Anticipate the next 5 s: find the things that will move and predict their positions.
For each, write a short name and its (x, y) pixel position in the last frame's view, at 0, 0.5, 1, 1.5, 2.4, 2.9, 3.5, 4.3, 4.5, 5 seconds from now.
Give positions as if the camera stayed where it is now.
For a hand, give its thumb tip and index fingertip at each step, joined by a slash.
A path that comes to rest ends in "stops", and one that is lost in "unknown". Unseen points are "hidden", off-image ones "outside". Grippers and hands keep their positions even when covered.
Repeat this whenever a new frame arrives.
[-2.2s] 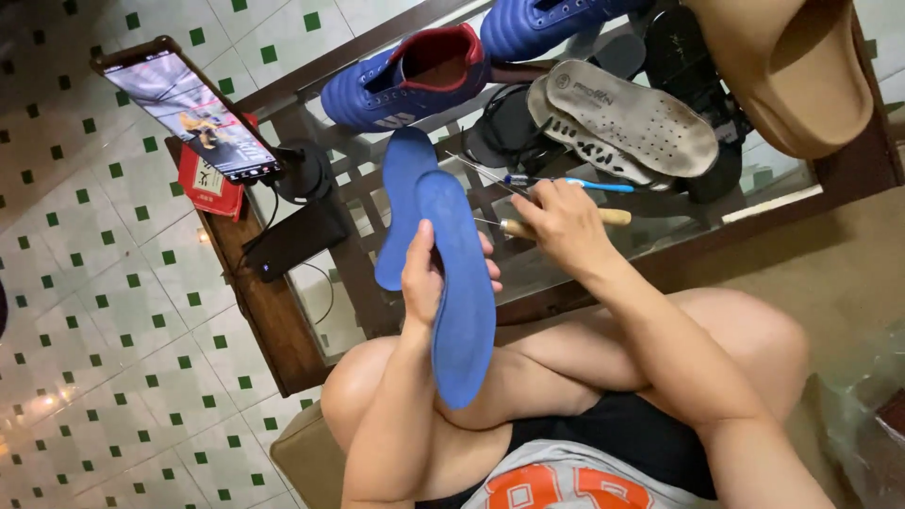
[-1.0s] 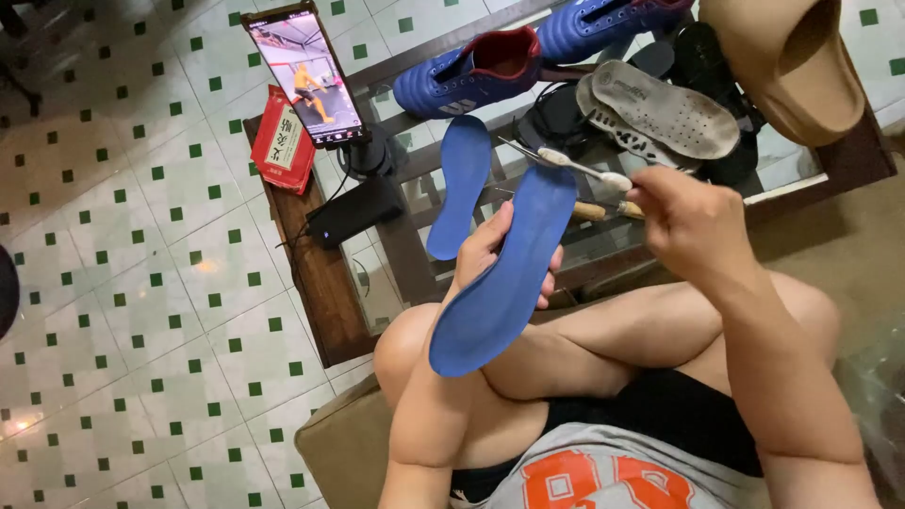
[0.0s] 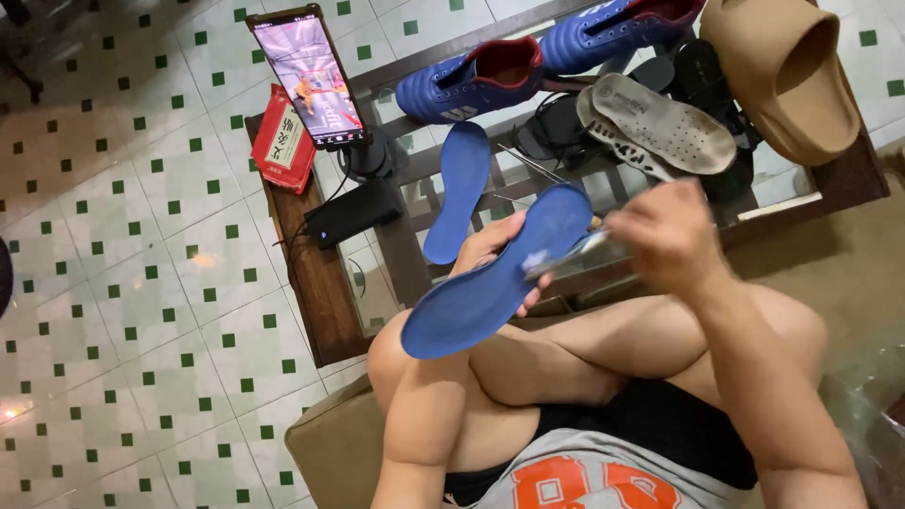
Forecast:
blue insole: (498, 280) (506, 277) (485, 216) (493, 206) (486, 194) stops
blue and white toothbrush: (583, 249) (645, 170) (601, 189) stops
dirty grey perforated insole: (665, 123) (665, 123) (640, 111) (650, 122) (570, 203) (530, 188) (470, 187) (495, 193) (572, 242) (557, 231)
grey insole woven with black lace: (626, 148) (626, 148) (626, 148) (626, 148) (611, 132) (614, 126) (813, 45) (878, 96) (688, 113) (684, 90)
left hand: (523, 208)/(547, 250) (534, 214)/(547, 233) (477, 186)/(452, 170) (476, 181)/(456, 162) (553, 221)/(547, 216) (511, 217)/(505, 201) (492, 194)/(483, 191) (525, 187)/(521, 209) (615, 276)/(603, 187) (599, 258)/(586, 243)
right hand: (629, 206)/(614, 225) (664, 179)/(668, 179) (657, 146)/(680, 110) (710, 148)/(716, 135) (622, 149)/(619, 140) (627, 150)/(636, 118) (845, 46)/(847, 27) outside (689, 154)/(716, 131) (709, 101)/(781, 85)

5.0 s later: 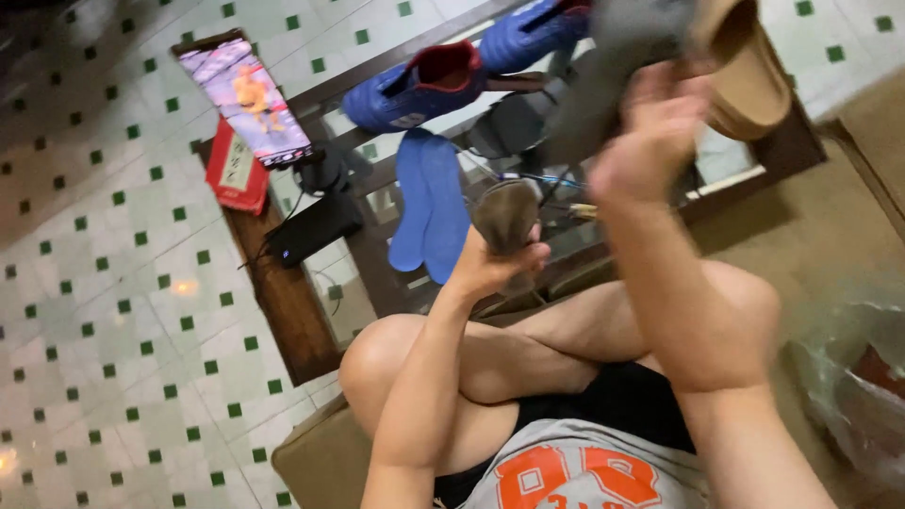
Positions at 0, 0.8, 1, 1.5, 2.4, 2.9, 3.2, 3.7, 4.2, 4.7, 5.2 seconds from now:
dirty grey perforated insole: (508, 226) (484, 235) (540, 254) (565, 248) (503, 205) (515, 212) (524, 202) (517, 200) (506, 191) (519, 221) (520, 229)
grey insole woven with black lace: (615, 78) (688, 78) (599, 87) (583, 86) stops
black shoelace: hidden hidden hidden (565, 189) (527, 172) (544, 194) hidden hidden hidden (542, 216) (542, 229)
left hand: (548, 249)/(534, 236) (464, 202)/(460, 214) (532, 223)/(532, 233) (566, 234)/(568, 228) (501, 173)/(498, 183) (511, 189)/(512, 187) (519, 195)/(522, 180) (517, 190)/(515, 174) (503, 184)/(509, 171) (511, 199)/(517, 185) (522, 202)/(524, 193)
right hand: (638, 86)/(702, 65) (710, 91)/(728, 71) (575, 138)/(584, 115) (544, 157)/(539, 170) (530, 176)/(524, 182) (529, 184)/(532, 195) (539, 194)/(545, 204) (540, 195)/(538, 197) (527, 187)/(521, 184) (540, 164)/(524, 180) (536, 186)/(531, 199)

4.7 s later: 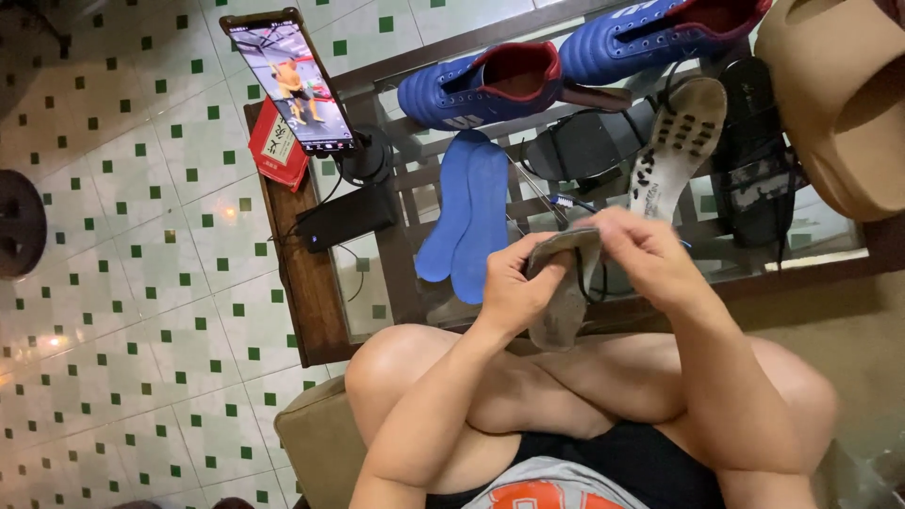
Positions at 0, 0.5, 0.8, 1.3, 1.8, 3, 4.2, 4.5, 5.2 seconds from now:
dirty grey perforated insole: (563, 283) (563, 291) (562, 305) (557, 307) (545, 282) (564, 286) (498, 239) (417, 245) (465, 268)
grey insole woven with black lace: (674, 156) (674, 156) (674, 156) (674, 156) (674, 156) (674, 156) (535, 229) (487, 279) (511, 271)
black shoelace: (591, 283) (588, 291) (598, 277) (633, 227) (704, 191) (669, 202) (617, 163) (474, 212) (491, 235)
left hand: (559, 254)/(570, 243) (571, 261)/(575, 252) (577, 273)/(581, 262) (574, 278)/(575, 267) (559, 251)/(563, 247) (580, 254)/(590, 250) (490, 206)/(490, 194) (427, 237)/(426, 232) (474, 224)/(478, 220)
right hand: (602, 223)/(579, 235) (592, 243)/(582, 253) (625, 203)/(618, 205) (693, 156)/(688, 165) outside (761, 138)/(746, 155) (717, 145)/(710, 160) (585, 249)/(591, 229) (606, 223)/(641, 164)

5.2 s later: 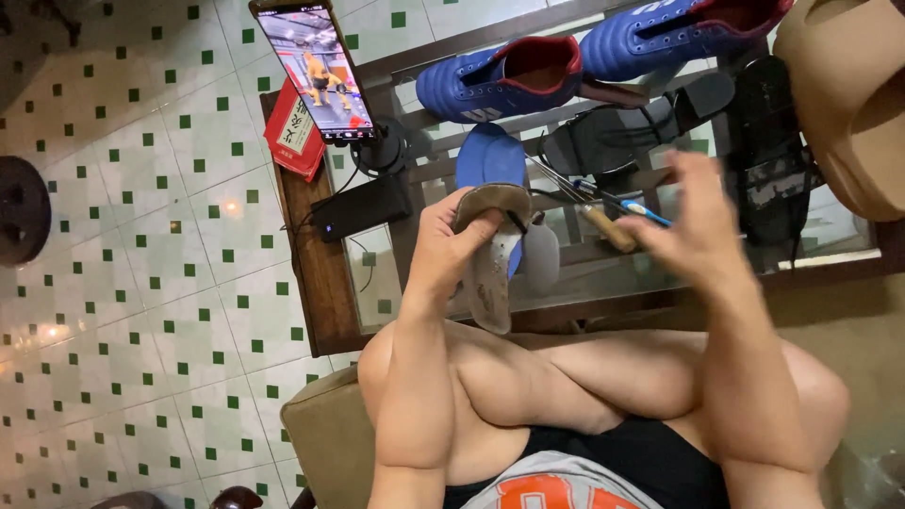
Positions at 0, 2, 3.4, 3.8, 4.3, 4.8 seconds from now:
dirty grey perforated insole: (491, 254) (553, 279) (554, 238) (572, 257) (589, 302) (576, 314)
grey insole woven with black lace: (539, 257) (585, 304) (624, 270) (612, 302) (653, 343) (631, 360)
black shoelace: (518, 222) (704, 240) (651, 212) (659, 193) (603, 234) (608, 247)
left hand: (501, 211)/(505, 207) (585, 258)/(542, 260) (567, 223)/(558, 211) (586, 253)/(585, 219) (613, 286)/(623, 247) (628, 280)/(620, 286)
right hand: (627, 216)/(665, 157) (890, 186)/(873, 184) (637, 260)/(633, 229) (678, 232)/(659, 222) (649, 276)/(640, 295) (620, 267)/(595, 257)

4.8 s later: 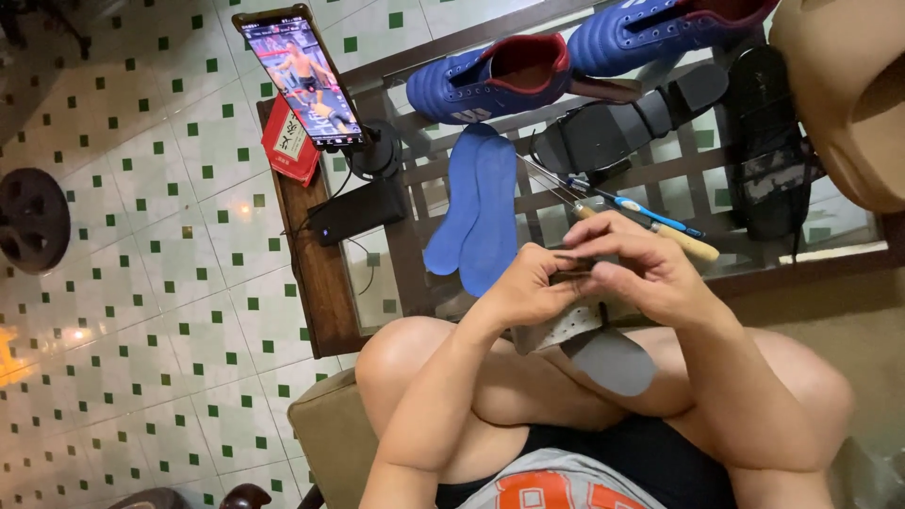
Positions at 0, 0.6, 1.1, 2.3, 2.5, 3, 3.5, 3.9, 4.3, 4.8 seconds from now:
dirty grey perforated insole: (559, 314) (566, 290) (560, 290) (558, 274) (558, 285) (558, 287) (565, 268) (559, 255) (565, 254) (561, 243)
grey insole woven with black lace: (611, 359) (653, 279) (641, 297) (627, 282) (605, 296) (598, 293) (609, 268) (621, 234) (640, 237) (626, 220)
black shoelace: (594, 245) (602, 259) (596, 267) (591, 251) (600, 259) (619, 278) (641, 300) (692, 332) (628, 317) (609, 277)
left hand: (609, 279)/(602, 285) (580, 271)/(575, 224) (575, 250)/(571, 245) (560, 232)/(565, 232) (564, 242)/(569, 237) (568, 246)/(576, 239) (562, 233)/(569, 231) (556, 224)/(556, 228) (561, 219)/(565, 217) (550, 214)/(547, 204)
right hand: (601, 266)/(577, 256) (626, 215)/(619, 209) (590, 249)/(591, 268) (635, 233)/(600, 191) (583, 255)/(570, 238) (580, 243)/(580, 245) (780, 386)/(749, 398) (856, 477)/(823, 468) (792, 420)/(790, 422) unknown

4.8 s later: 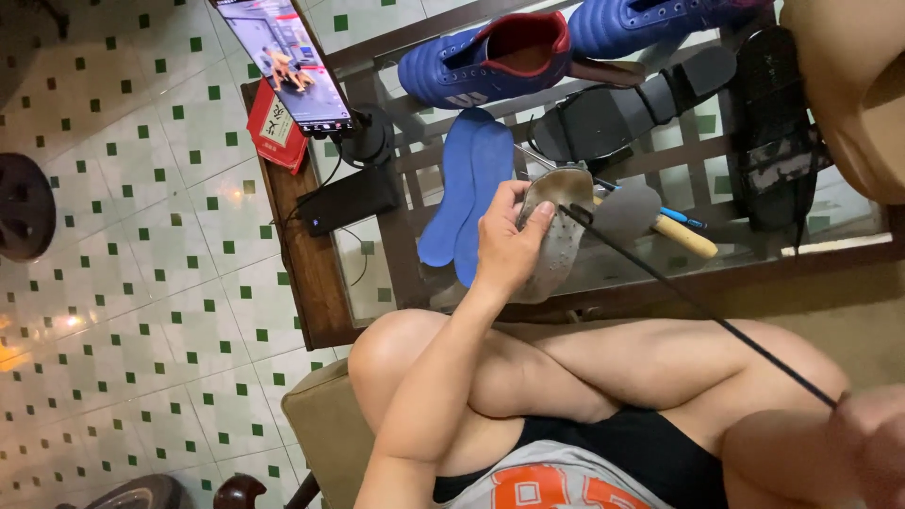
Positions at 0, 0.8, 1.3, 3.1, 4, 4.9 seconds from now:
dirty grey perforated insole: (556, 238) (578, 261) (576, 248) (619, 357) (583, 303) (625, 411)
grey insole woven with black lace: (624, 213) (659, 203) (635, 203) (696, 422) (627, 358) (645, 487)
black shoelace: (606, 277) (584, 227) hidden hidden (583, 311) (587, 424)
left hand: (545, 207)/(542, 196) (565, 240)/(570, 223) (568, 243)/(575, 231) (619, 345)/(633, 342) (575, 274)/(588, 267) (631, 405)/(641, 407)

